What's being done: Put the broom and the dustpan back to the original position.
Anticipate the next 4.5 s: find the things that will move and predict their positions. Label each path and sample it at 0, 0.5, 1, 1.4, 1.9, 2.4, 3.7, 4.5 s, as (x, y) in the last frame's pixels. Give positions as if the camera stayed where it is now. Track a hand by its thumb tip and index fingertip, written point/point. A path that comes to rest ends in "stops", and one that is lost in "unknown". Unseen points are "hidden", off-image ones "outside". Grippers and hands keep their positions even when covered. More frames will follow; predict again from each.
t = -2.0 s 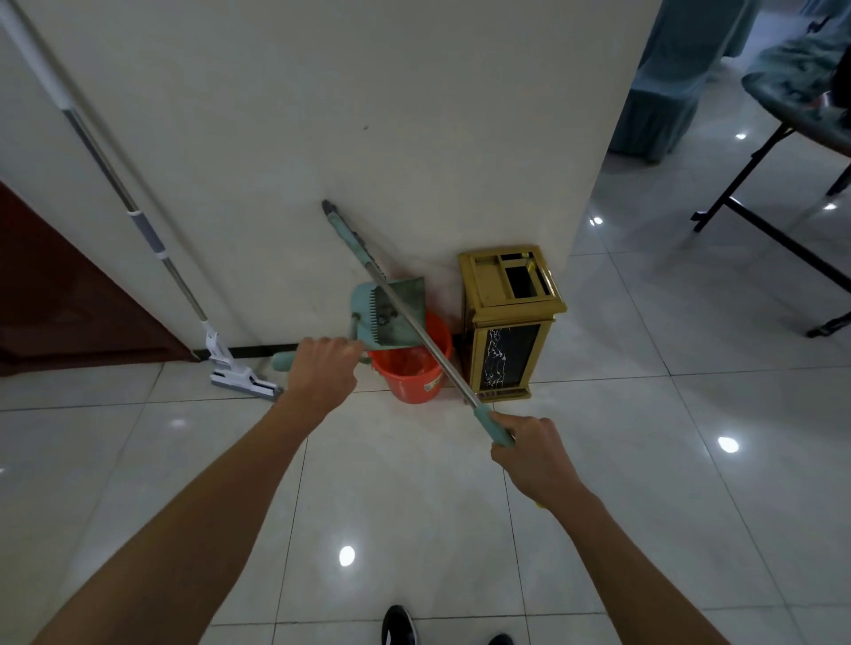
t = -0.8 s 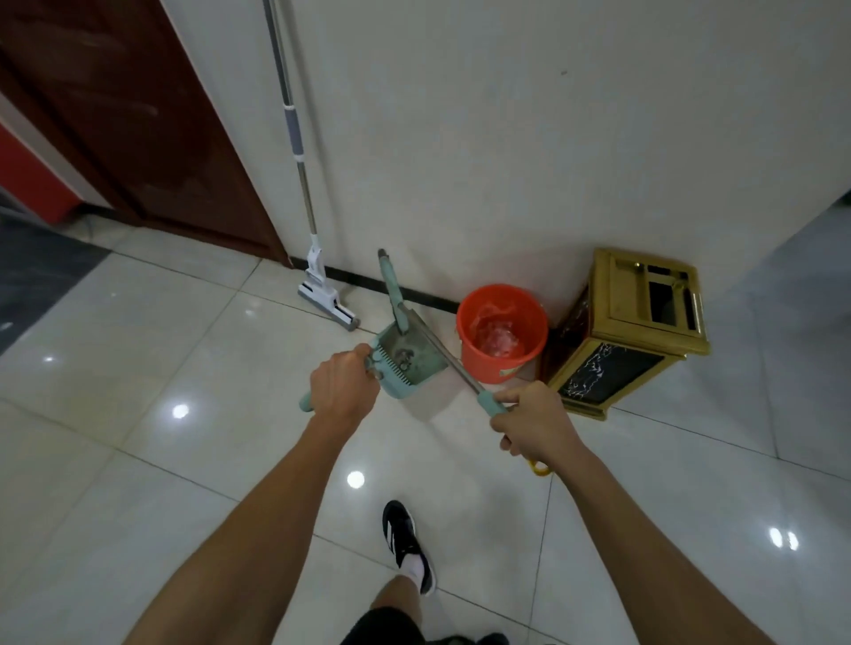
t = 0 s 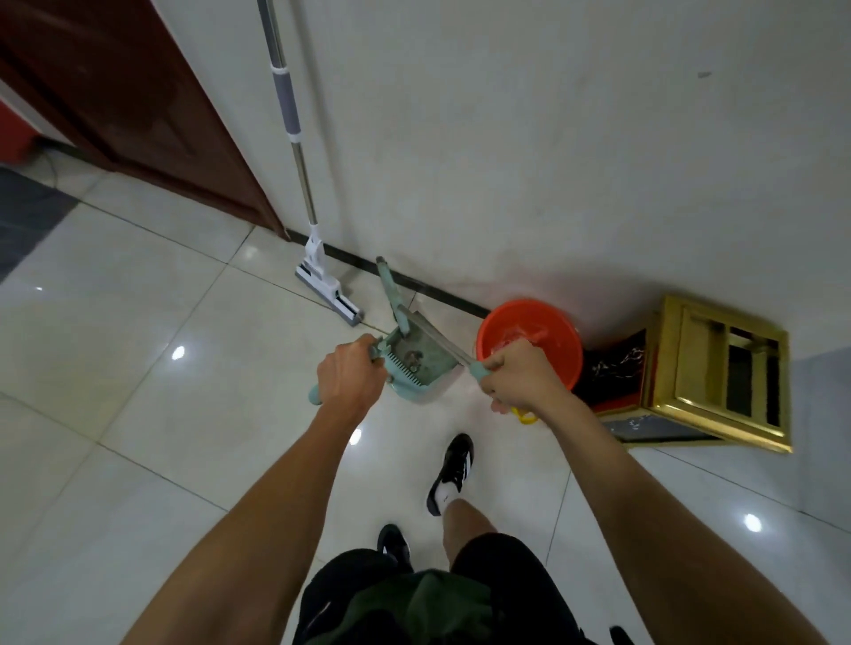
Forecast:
green long-handled dustpan: (416, 360) (405, 275) (384, 243) (393, 240) (384, 237) (370, 228) (373, 220) (375, 214)
green broom with yellow tip: (449, 347) (436, 251) (406, 219) (402, 207) (385, 193) (369, 188) (370, 205) (368, 203)
left hand: (372, 361)/(376, 356) (375, 294)/(377, 289) (376, 258)/(371, 257) (377, 249)/(373, 247) (378, 252)/(374, 250) (383, 254)/(374, 240) (381, 258)/(384, 236) (379, 260)/(382, 236)
right hand: (491, 390)/(488, 381) (477, 285)/(471, 287) (446, 228)/(445, 237) (425, 216)/(429, 227) (401, 216)/(401, 202) (382, 209)/(381, 194) (376, 226)/(380, 211) (370, 229)/(371, 213)

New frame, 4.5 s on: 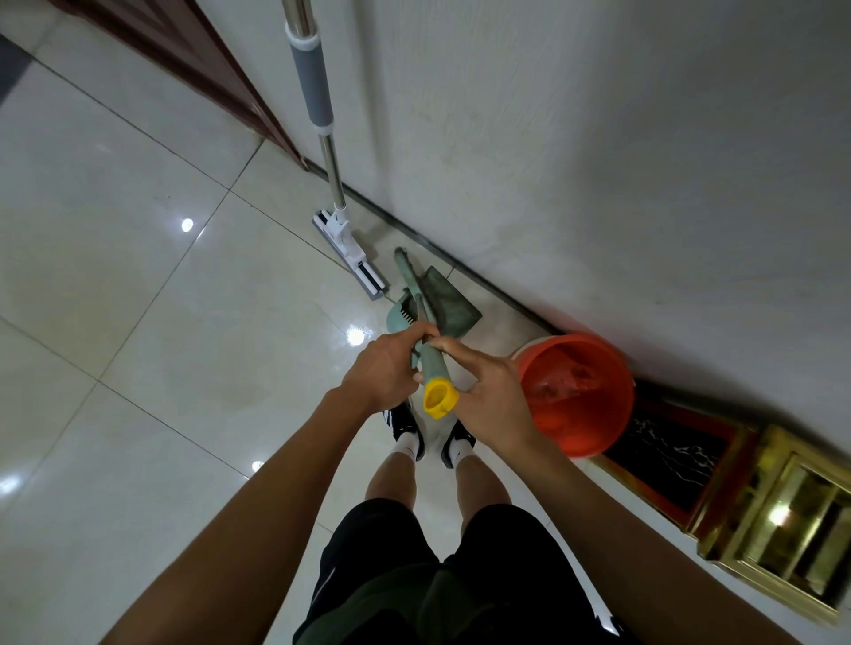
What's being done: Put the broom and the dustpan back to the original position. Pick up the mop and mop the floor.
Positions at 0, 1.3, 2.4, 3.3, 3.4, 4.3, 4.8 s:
green long-handled dustpan: (432, 306) (437, 316) (438, 359) (430, 318) stops
left hand: (427, 377)/(436, 337) (449, 376)/(449, 355) (416, 367)/(417, 345) (331, 361)/(315, 308) (309, 357)/(293, 298) (41, 321)/(24, 252) (201, 145)/(194, 96)
right hand: (424, 378)/(429, 345) (436, 382)/(443, 352) (460, 383)/(454, 355) (446, 329)/(427, 280) (430, 329)/(413, 273) (163, 281)/(146, 207) (281, 77)/(264, 54)

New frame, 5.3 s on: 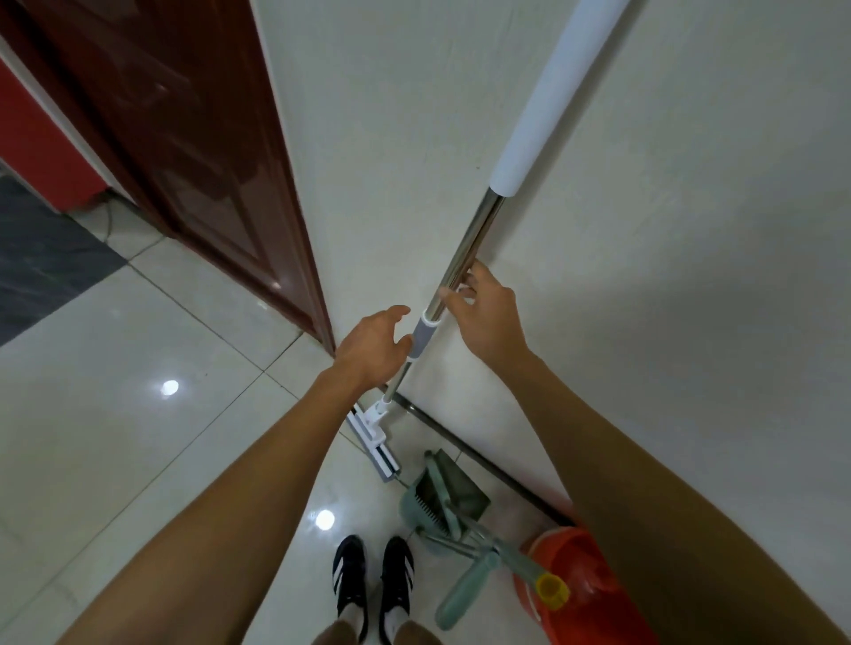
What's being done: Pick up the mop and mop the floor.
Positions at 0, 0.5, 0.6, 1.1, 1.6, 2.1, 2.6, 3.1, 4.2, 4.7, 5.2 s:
white and steel sponge mop: (423, 335) (388, 334) (369, 341) (222, 405) outside outside outside outside outside outside outside
left hand: (409, 334)/(404, 305) (396, 334)/(396, 316) (375, 346)/(377, 328) (216, 420)/(218, 392) outside outside outside outside outside outside outside
right hand: (443, 289)/(453, 274) (381, 301)/(390, 295) (354, 311)/(362, 300) (98, 419)/(108, 376) outside unknown

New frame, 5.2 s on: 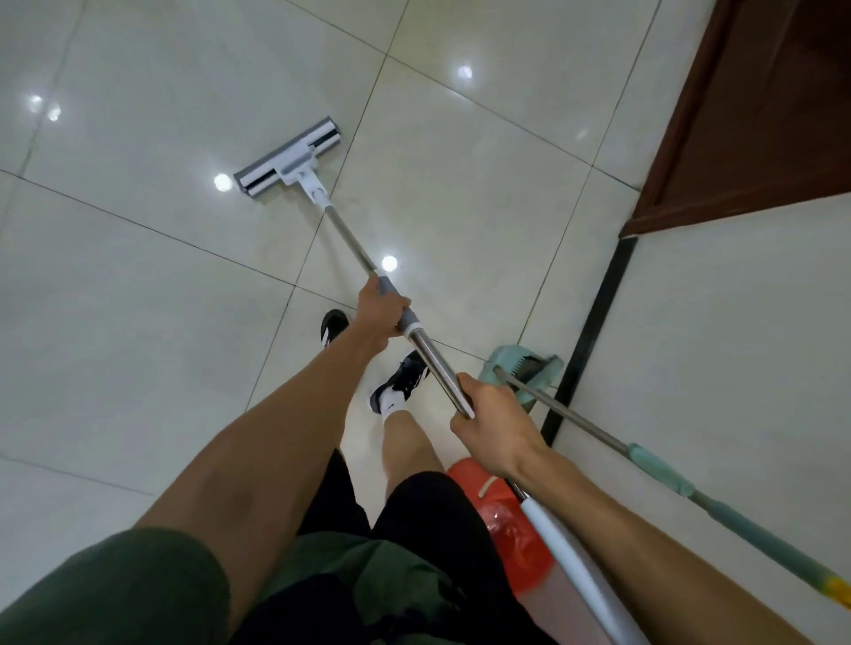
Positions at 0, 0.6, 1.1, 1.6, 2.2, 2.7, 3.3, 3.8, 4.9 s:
white and steel sponge mop: (396, 305) (371, 241) (374, 118) (395, 40) outside outside outside outside outside
left hand: (409, 306)/(377, 277) (384, 245)/(364, 218) (383, 136)/(355, 94) (401, 70)/(378, 33) (342, 26)/(320, 7) (306, 19)/(283, 1) (348, 34)/(317, 24) outside outside
right hand: (463, 416)/(456, 407) (431, 345)/(426, 326) (425, 243)/(421, 217) (463, 159)/(450, 144) (374, 78)/(376, 65) (322, 49)/(328, 35) (389, 75)/(386, 83) (358, 19)/(356, 30) outside

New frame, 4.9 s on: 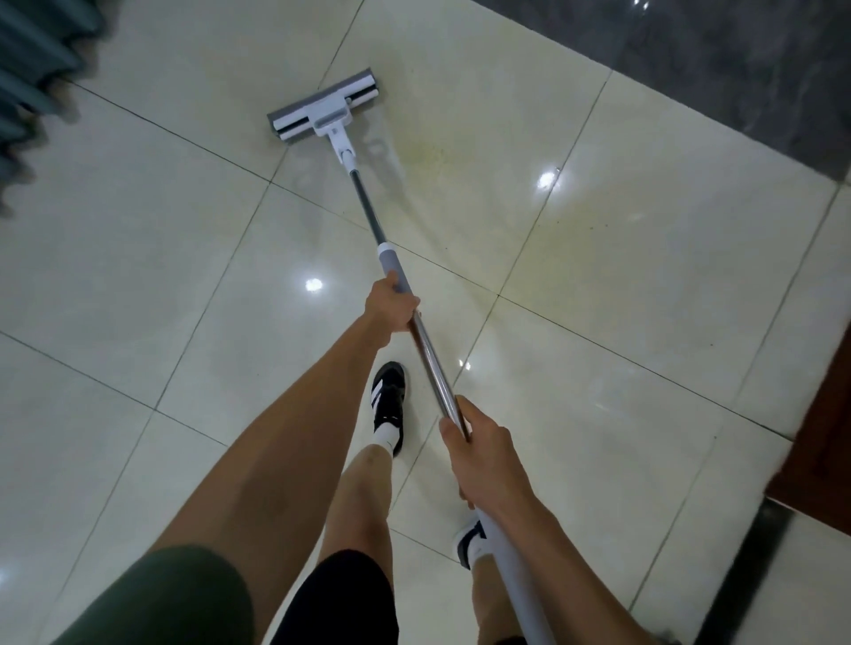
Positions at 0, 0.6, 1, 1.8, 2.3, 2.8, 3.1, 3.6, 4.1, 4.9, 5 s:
white and steel sponge mop: (398, 279) (506, 413) (489, 382) (281, 161) (272, 193) (438, 318) (459, 320) (361, 251) (202, 101) (356, 99) (397, 119)
left hand: (416, 303)/(401, 279) (513, 424)/(490, 395) (499, 403)/(468, 368) (310, 196)/(298, 176) (304, 224)/(297, 215) (463, 338)/(442, 316) (476, 339)/(464, 326) (386, 276)/(360, 258) (242, 138)/(221, 125) (378, 138)/(368, 124) (416, 158)/(404, 144)
right hand: (446, 415)/(439, 416) (588, 577)/(582, 534) (572, 555)/(572, 499) (347, 283)/(349, 245) (344, 300)/(345, 266) (561, 446)/(544, 399) (584, 441)/(565, 394) (459, 358)/(453, 320) (262, 182)/(268, 158) (430, 189)/(431, 174) (477, 214)/(475, 198)

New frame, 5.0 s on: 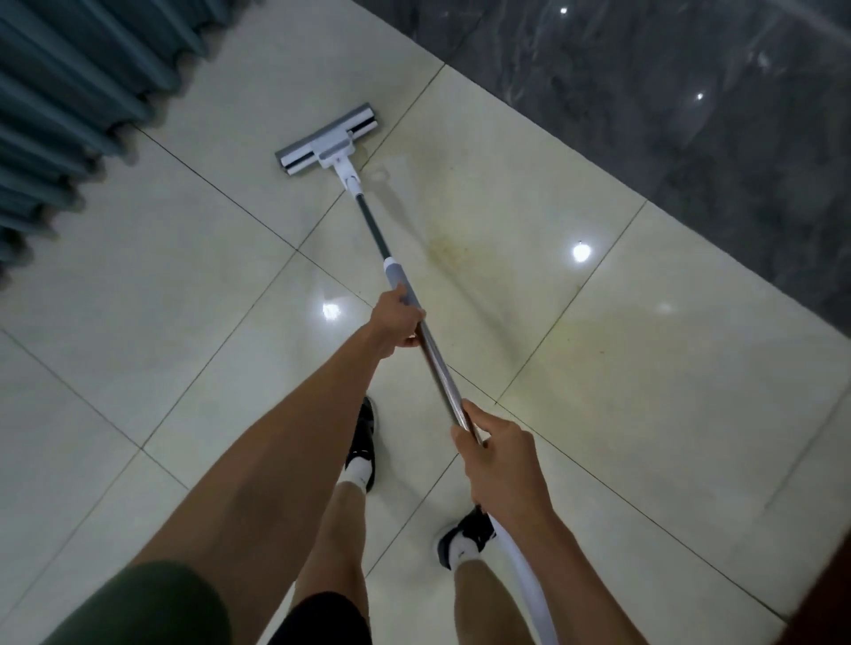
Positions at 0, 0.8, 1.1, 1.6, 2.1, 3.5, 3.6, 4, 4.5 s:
white and steel sponge mop: (404, 291) (425, 271) (361, 175) (314, 44) (390, 118) (467, 225) (451, 191) (420, 84) (466, 199)
left hand: (420, 314)/(413, 295) (439, 298)/(415, 271) (383, 210)/(363, 187) (336, 84)/(325, 71) (407, 159)/(402, 153) (474, 261)/(454, 234) (461, 226)/(440, 201) (431, 119)/(424, 108) (476, 231)/(465, 219)
right hand: (457, 425)/(462, 397) (478, 403)/(483, 372) (403, 290)/(410, 260) (336, 134)/(343, 121) (416, 216)/(424, 203) (502, 359)/(505, 332) (480, 313)/(486, 291) (440, 168)/(451, 157) (506, 318)/(508, 295)

